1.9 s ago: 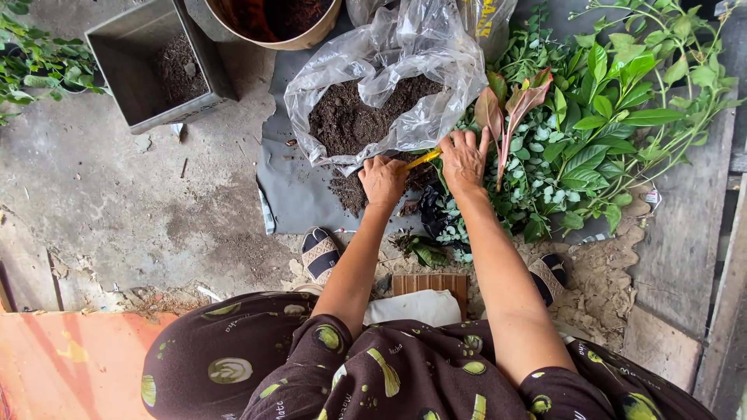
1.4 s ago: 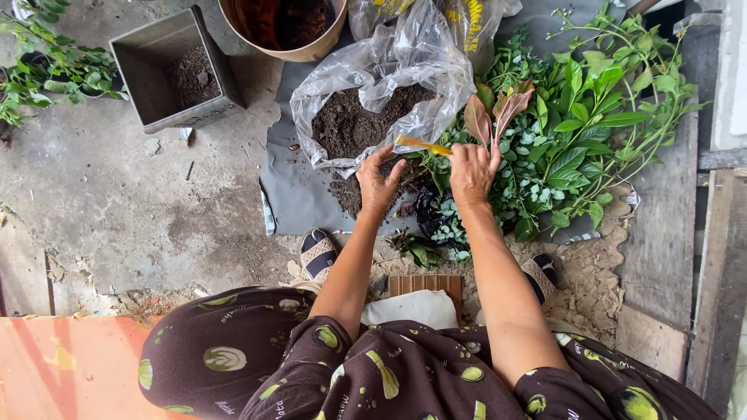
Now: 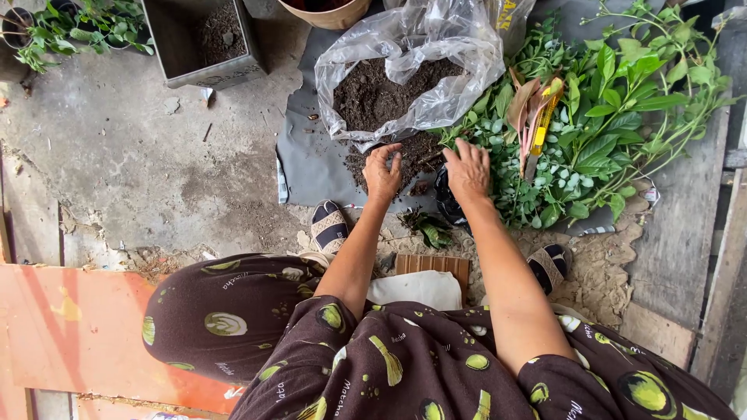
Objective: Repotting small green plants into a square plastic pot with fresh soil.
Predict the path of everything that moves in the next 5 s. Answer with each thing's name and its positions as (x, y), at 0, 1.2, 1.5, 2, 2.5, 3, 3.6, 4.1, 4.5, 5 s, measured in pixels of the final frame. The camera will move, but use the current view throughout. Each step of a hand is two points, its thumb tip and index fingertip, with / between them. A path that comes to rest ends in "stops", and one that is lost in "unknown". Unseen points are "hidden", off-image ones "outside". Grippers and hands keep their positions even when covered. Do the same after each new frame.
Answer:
clear plastic bag of soil: (405, 76) (405, 76) (405, 76) (405, 76) (405, 76) (405, 76) (405, 76) (405, 76) (402, 95) (397, 95)
small heap of loose soil: (409, 161) (409, 161) (409, 161) (409, 161) (409, 161) (387, 174) (382, 175) (392, 177) stops
small-leaved woody cutting: (479, 126) (514, 113) (526, 111) (470, 157) stops
left hand: (398, 155)/(398, 146) (393, 152)/(394, 146) (393, 153)/(394, 147) (387, 155)/(387, 146) (349, 156)/(370, 143) (358, 173)/(353, 160) (372, 174)/(365, 156) (369, 160)/(350, 153) (368, 157)/(363, 155) (368, 141)/(363, 142)
right hand: (449, 162)/(446, 148) (533, 117)/(540, 101) (522, 140)/(521, 127) (510, 178)/(498, 170) (478, 147)/(448, 141) (418, 160)/(425, 145) (396, 168)/(401, 150) (415, 152)/(421, 149) (428, 136)/(431, 136) (428, 138)/(425, 138)

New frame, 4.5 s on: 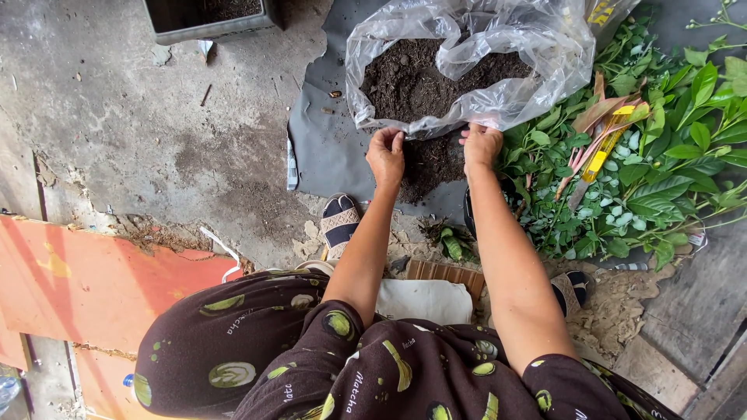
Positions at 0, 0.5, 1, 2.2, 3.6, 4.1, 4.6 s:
clear plastic bag of soil: (465, 68) (467, 71) (467, 73) (442, 109) stops
small heap of loose soil: (432, 163) (432, 163) (432, 163) (425, 181) (430, 87) (421, 178) (410, 163)
left hand: (400, 133)/(395, 130) (405, 116)/(398, 117) (391, 105)/(386, 106) (416, 177)/(406, 157) (390, 75)/(409, 53) (381, 121)/(387, 104) (373, 148)/(385, 140)
right hand: (474, 115)/(476, 115) (473, 117)/(469, 116) (485, 107)/(482, 106) (437, 172)/(449, 151) (473, 63)/(453, 47) (432, 155)/(436, 140) (405, 211)/(398, 183)

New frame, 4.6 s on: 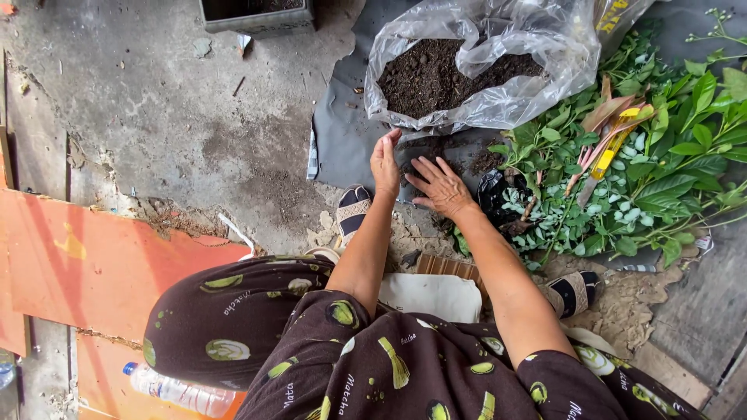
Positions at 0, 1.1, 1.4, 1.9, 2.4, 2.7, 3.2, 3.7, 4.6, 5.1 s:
small heap of loose soil: (420, 153) (421, 155) (412, 158) (408, 152) (421, 166) (428, 161) (426, 168) (435, 158) (449, 46) hidden
left hand: (385, 137)/(397, 131) (409, 150)/(408, 134) (394, 146)/(394, 128) (382, 146)/(388, 134) (402, 160)/(396, 141) (421, 173)/(413, 150) (410, 164)/(419, 151) (408, 149)/(428, 138) (412, 58)/(424, 38) (433, 68)/(415, 49)
right hand: (412, 201)/(407, 173) (426, 151)/(437, 129) (420, 154)/(425, 134) (407, 193)/(402, 164) (436, 162)/(448, 141) (441, 161)/(448, 141) (451, 162)/(437, 147) (463, 152)/(444, 139) (512, 50)/(502, 38) (473, 63)/(479, 45)

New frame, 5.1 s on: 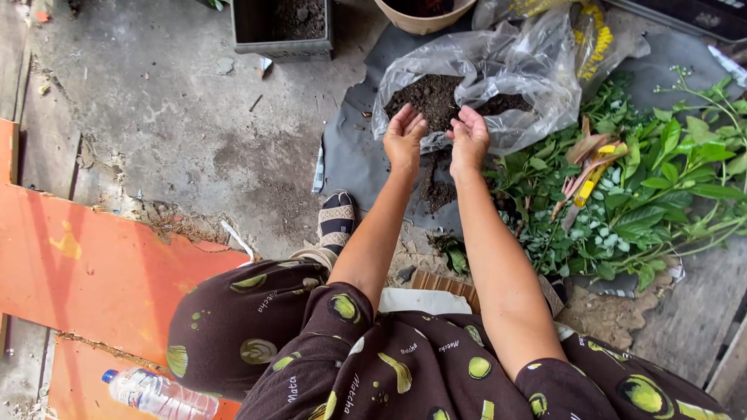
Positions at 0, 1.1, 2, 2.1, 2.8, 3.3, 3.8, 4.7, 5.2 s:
square gray plastic pot: (284, 21) (284, 21) (303, 28) (306, 31) (334, 84) (344, 101) (346, 114) (465, 166) (466, 149)
left hand: (423, 121)/(410, 104) (264, 48)/(262, 52) (286, 70)/(265, 68) (286, 73)/(263, 68) (307, 118)/(286, 113) (280, 103)/(275, 96) (287, 118)/(286, 103) (411, 167)/(414, 144) (408, 152)/(411, 125)
right hand: (457, 121)/(463, 107) (330, 19)/(335, 20) (324, 58)/(330, 35) (324, 62)/(331, 40) (352, 122)/(362, 103) (353, 106)/(376, 77) (363, 128)/(381, 83) (495, 197)/(521, 149) (494, 177)/(526, 131)

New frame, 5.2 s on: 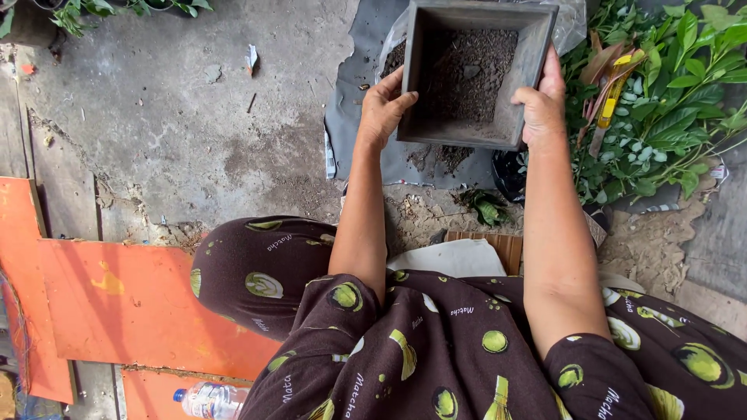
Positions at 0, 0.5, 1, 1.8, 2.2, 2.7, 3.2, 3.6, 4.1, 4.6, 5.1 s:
square gray plastic pot: (475, 75) (451, 67) (464, 61) (485, 74) (486, 103) (476, 137) (466, 157) (462, 158) (465, 166) (499, 188) (499, 188)
left hand: (413, 96)/(409, 64) (401, 103)/(395, 71) (403, 99)/(396, 62) (415, 100)/(415, 54) (417, 115)/(413, 76) (413, 142)/(410, 109) (411, 161)/(408, 131) (411, 163)/(406, 134) (415, 142)/(402, 113) (460, 128)/(455, 100) (525, 152)/(530, 126)
right hand: (516, 95)/(543, 30) (502, 88)/(521, 28) (511, 81)/(539, 22) (520, 100)/(557, 41) (523, 119)/(556, 52) (515, 146)/(536, 84) (498, 165)/(517, 112) (496, 165)/(512, 113) (504, 146)/(521, 115) (525, 152)/(539, 130) (592, 180)/(604, 163)

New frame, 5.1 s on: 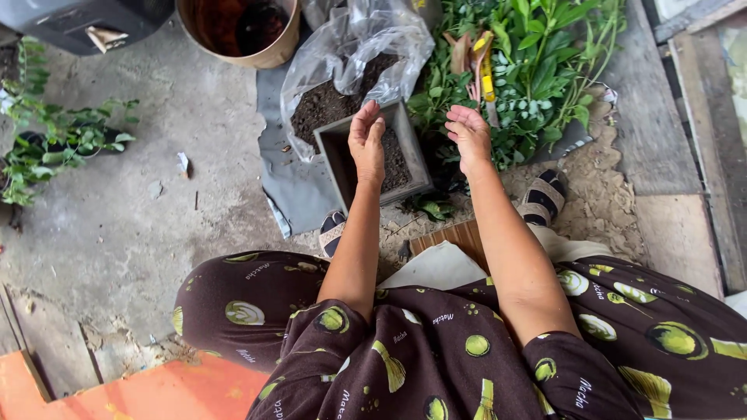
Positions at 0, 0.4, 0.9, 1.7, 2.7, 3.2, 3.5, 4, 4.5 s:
broad-leaved green cutting: (537, 29) (537, 29) (537, 29) (537, 29) (516, 20) (492, 36) (464, 32) (445, 60) (408, 73)
left hand: (379, 120)/(373, 102) (439, 99)/(437, 80) (473, 84)/(474, 71) (486, 69)/(483, 60) (498, 70)/(496, 56) (489, 73)/(488, 72) (474, 57)/(470, 43) (441, 73)/(439, 63) (391, 75)/(387, 70)
right hand: (450, 122)/(452, 107) (511, 103)/(514, 85) (527, 73)/(532, 60) (509, 79)/(515, 73) (512, 79)/(522, 78) (516, 78)/(524, 75) (519, 83)/(533, 74) (469, 101)/(473, 92) (410, 105)/(417, 92)

